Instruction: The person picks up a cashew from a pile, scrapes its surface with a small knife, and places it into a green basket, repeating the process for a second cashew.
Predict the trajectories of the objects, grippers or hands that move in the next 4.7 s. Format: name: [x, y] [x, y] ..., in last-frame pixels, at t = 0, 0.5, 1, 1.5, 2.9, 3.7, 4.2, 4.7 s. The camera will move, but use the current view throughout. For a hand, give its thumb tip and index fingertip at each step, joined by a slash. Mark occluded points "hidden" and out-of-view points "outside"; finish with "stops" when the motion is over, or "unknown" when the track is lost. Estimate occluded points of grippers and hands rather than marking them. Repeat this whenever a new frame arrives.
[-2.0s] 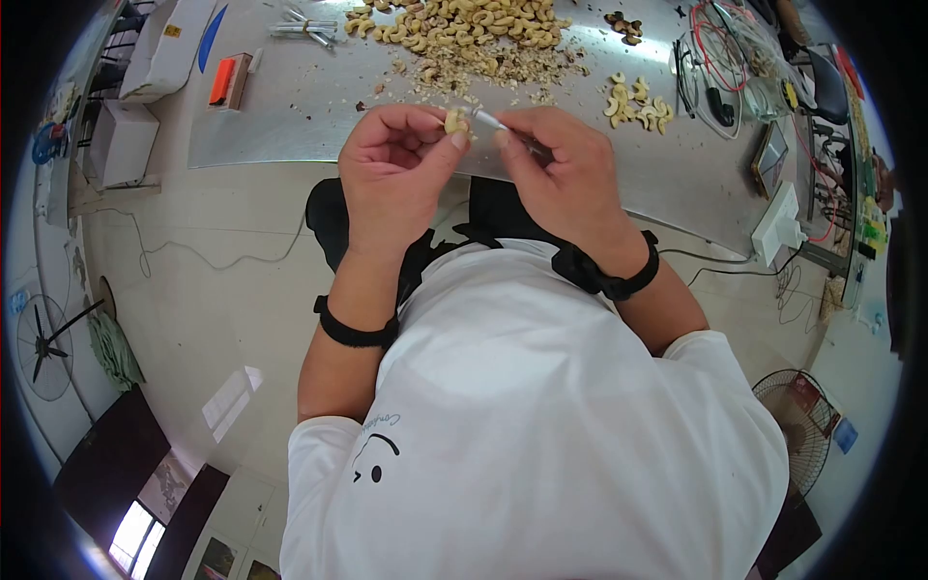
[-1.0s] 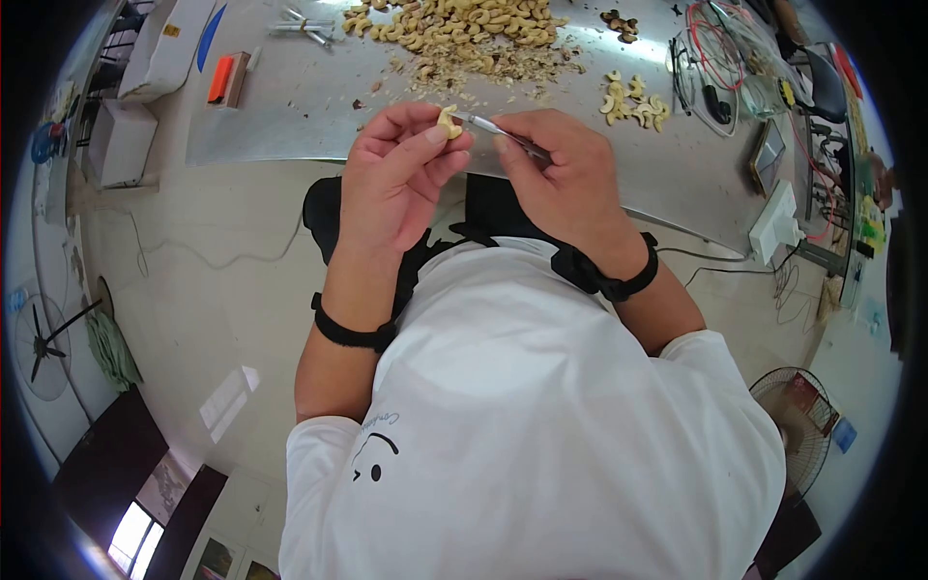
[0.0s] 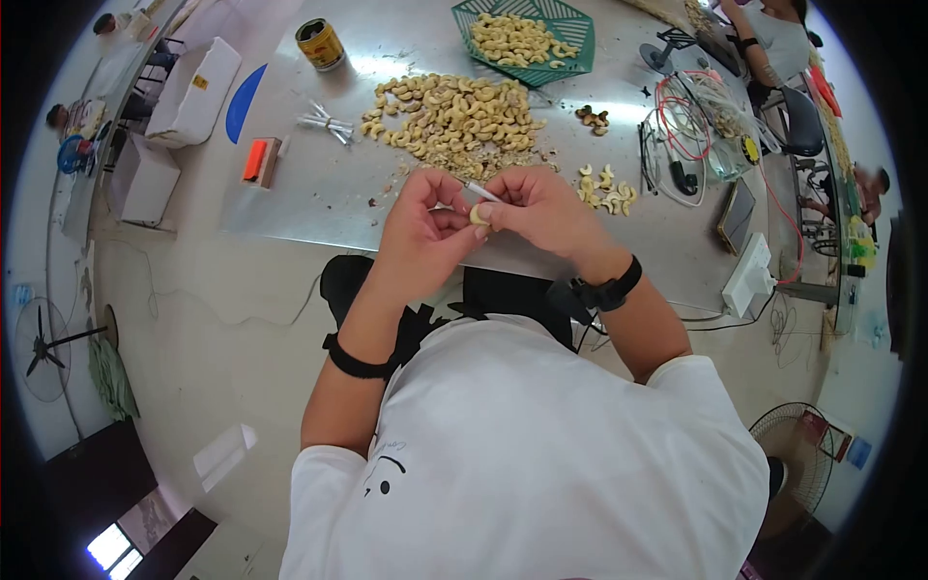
small silver craft knife: [484, 194] [602, 33] [569, 159] [576, 177] [496, 220] [479, 238] stops
pale cashew nut: hidden hidden hidden [449, 99] [437, 217] [443, 227] stops
left hand: [480, 227]/[459, 190] [438, 158]/[427, 141] [445, 103]/[443, 89] [450, 106]/[445, 97] [450, 225]/[453, 204] [449, 242]/[440, 212] [448, 244]/[434, 217] [453, 249]/[441, 221]
right hand: [481, 211]/[478, 212] [570, 39]/[571, 37] [548, 172]/[545, 157] [555, 188]/[553, 172] [499, 228]/[497, 225] [484, 244]/[484, 243] stops

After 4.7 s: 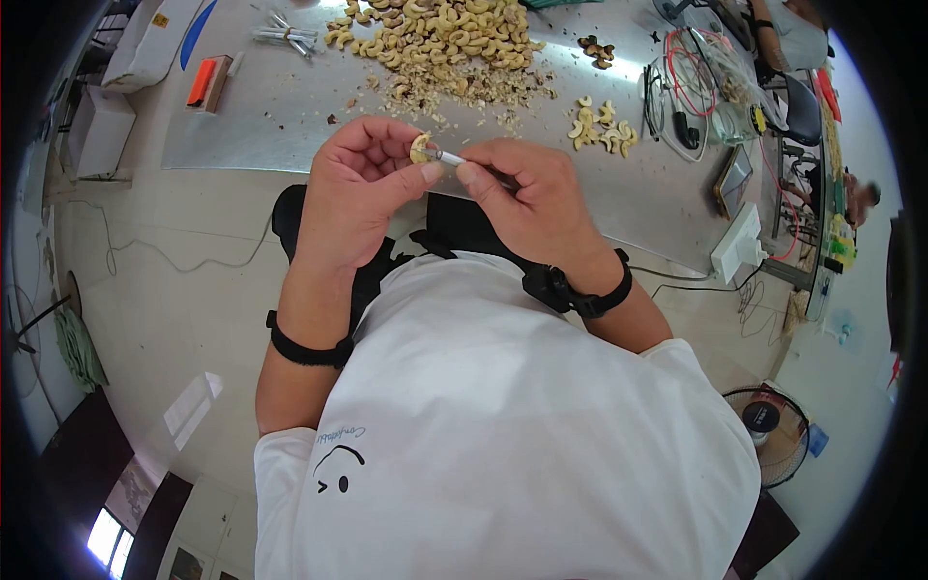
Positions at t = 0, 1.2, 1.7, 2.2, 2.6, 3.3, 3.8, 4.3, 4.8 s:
pale cashew nut: [419, 148] [406, 155] [407, 156] [411, 155] [411, 156] [409, 159] [407, 153] stops
left hand: [430, 170]/[417, 135] [418, 173]/[393, 158] [417, 176]/[392, 152] [414, 176]/[392, 151] [415, 177]/[394, 150] [415, 177]/[393, 152] [405, 170]/[391, 149] [395, 162]/[387, 148] [396, 167]/[390, 149]
right hand: [466, 172]/[466, 166] [458, 176]/[461, 169] [461, 166]/[464, 159] [462, 179]/[466, 174] [461, 181]/[467, 178] [459, 178]/[463, 171] [452, 181]/[458, 173] [457, 172]/[463, 161] [449, 181]/[456, 176]

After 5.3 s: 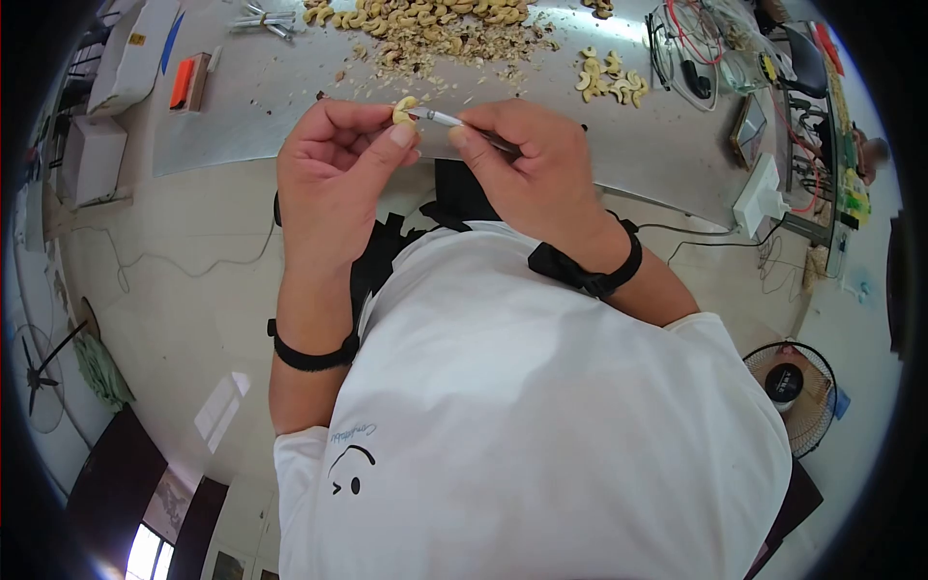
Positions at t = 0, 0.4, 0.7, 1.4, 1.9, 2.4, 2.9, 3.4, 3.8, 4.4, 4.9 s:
small silver craft knife: [457, 123] [457, 116] [455, 115] [468, 108] [478, 108] [460, 121] [458, 123] [449, 123] [448, 113] [450, 124] [465, 119]
pale cashew nut: [403, 112] [387, 116] [391, 115] [400, 116] [387, 103] [393, 111] [401, 112] [393, 117] [385, 130] [391, 114] [392, 119]
left hand: [401, 128]/[390, 112] [377, 127]/[372, 113] [374, 130]/[378, 99] [398, 126]/[383, 110] [393, 112]/[374, 100] [403, 123]/[384, 111] [407, 127]/[391, 109] [400, 129]/[383, 115] [386, 143]/[369, 126] [389, 127]/[373, 105] [374, 131]/[373, 106]
right hand: [460, 137]/[466, 128] [458, 131]/[461, 121] [457, 129]/[457, 125] [472, 124]/[479, 111] [482, 124]/[487, 113] [466, 132]/[469, 131] [462, 135]/[466, 133] [453, 134]/[458, 133] [453, 125]/[456, 122] [458, 138]/[458, 132] [471, 131]/[472, 129]

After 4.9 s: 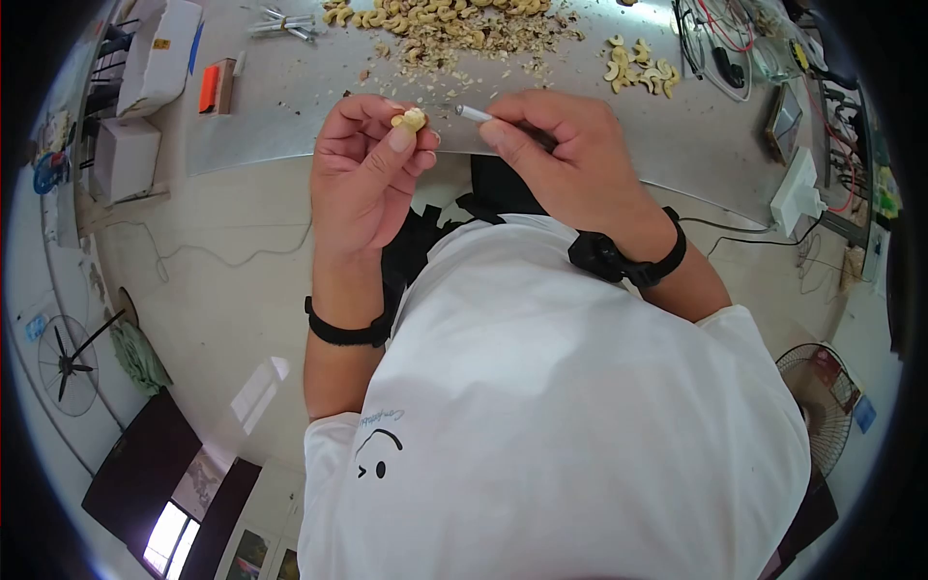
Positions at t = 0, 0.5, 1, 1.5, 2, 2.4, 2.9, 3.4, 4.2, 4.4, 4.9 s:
small silver craft knife: [484, 117] [479, 125] [471, 119] [459, 112] [454, 114] [465, 112] [473, 102] [465, 113] [477, 100] [469, 117] [466, 114]
pale cashew nut: [410, 120] [421, 115] [417, 108] [400, 105] [403, 103] [407, 102] [421, 111] [409, 110] [414, 111] stops
left hand: [393, 133]/[390, 108] [411, 132]/[419, 109] [424, 121]/[419, 108] [400, 112]/[401, 106] [399, 116]/[407, 108] [401, 113]/[411, 103] [417, 123]/[422, 112] [399, 124]/[416, 113] [391, 116]/[423, 112] [387, 113]/[425, 111] [396, 118]/[427, 122]
right hand: [490, 130]/[492, 126] [484, 140]/[483, 131] [479, 136]/[485, 126] [467, 126]/[471, 118] [460, 130]/[467, 121] [477, 125]/[478, 119] [481, 121]/[484, 114] [473, 130]/[479, 120] [485, 116]/[488, 108] [478, 132]/[480, 121] [475, 128]/[480, 116]

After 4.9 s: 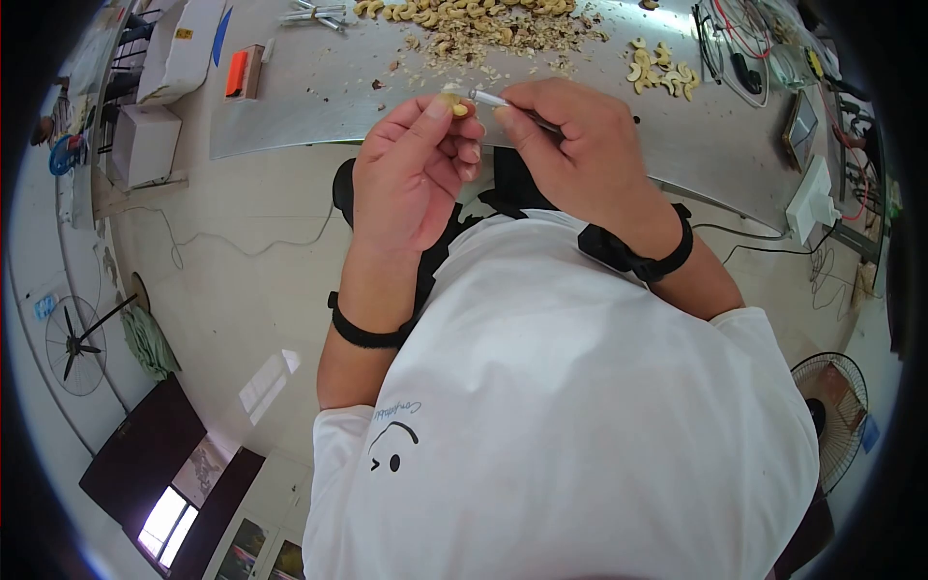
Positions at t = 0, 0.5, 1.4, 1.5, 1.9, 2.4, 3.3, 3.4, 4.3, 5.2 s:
small silver craft knife: [497, 101] [506, 95] [521, 95] [516, 103] [511, 25] outside outside outside [560, 28] [546, 90]
pale cashew nut: [452, 100] [465, 103] [486, 103] [495, 107] hidden hidden hidden hidden hidden hidden
pale cashew nut: hidden hidden hidden hidden hidden hidden hidden hidden [520, 63] [491, 72]
left hand: [430, 102]/[460, 107] [454, 111]/[469, 109] [482, 117]/[480, 112] [494, 116]/[489, 106] [466, 114]/[463, 90] [434, 123]/[465, 101] [476, 139]/[491, 119] [477, 138]/[492, 119] [525, 84]/[513, 48] [501, 94]/[476, 60]
right hand: [506, 116]/[510, 105] [512, 111]/[515, 105] [516, 112]/[517, 106] [505, 114]/[501, 105] [500, 42]/[501, 43] outside outside outside [533, 51]/[537, 59] [555, 99]/[552, 92]

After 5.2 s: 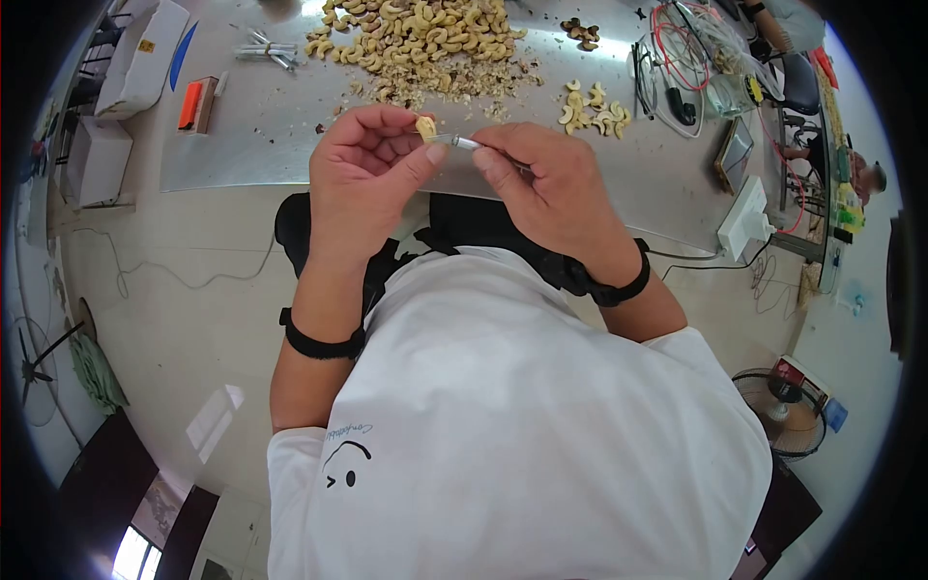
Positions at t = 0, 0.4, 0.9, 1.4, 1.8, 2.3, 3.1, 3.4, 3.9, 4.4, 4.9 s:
pale cashew nut: [426, 129] [426, 131] [433, 137] [430, 139] [434, 139] [432, 144] [424, 137] [415, 138] [431, 145] stops
left hand: [434, 150]/[413, 117] [435, 151]/[413, 119] [437, 160]/[420, 125] [433, 161]/[409, 133] [440, 159]/[417, 126] [442, 161]/[418, 129] [435, 154]/[417, 123] [426, 150]/[405, 127] [446, 162]/[416, 134] [454, 173]/[429, 134] [445, 170]/[429, 131]
right hand: [483, 156]/[482, 148] [482, 153]/[484, 152] [489, 155]/[494, 158] [490, 147]/[493, 149] [486, 160]/[487, 157] [490, 156]/[490, 153] [476, 154]/[478, 139] [483, 153]/[481, 142] [477, 162]/[475, 156] stops

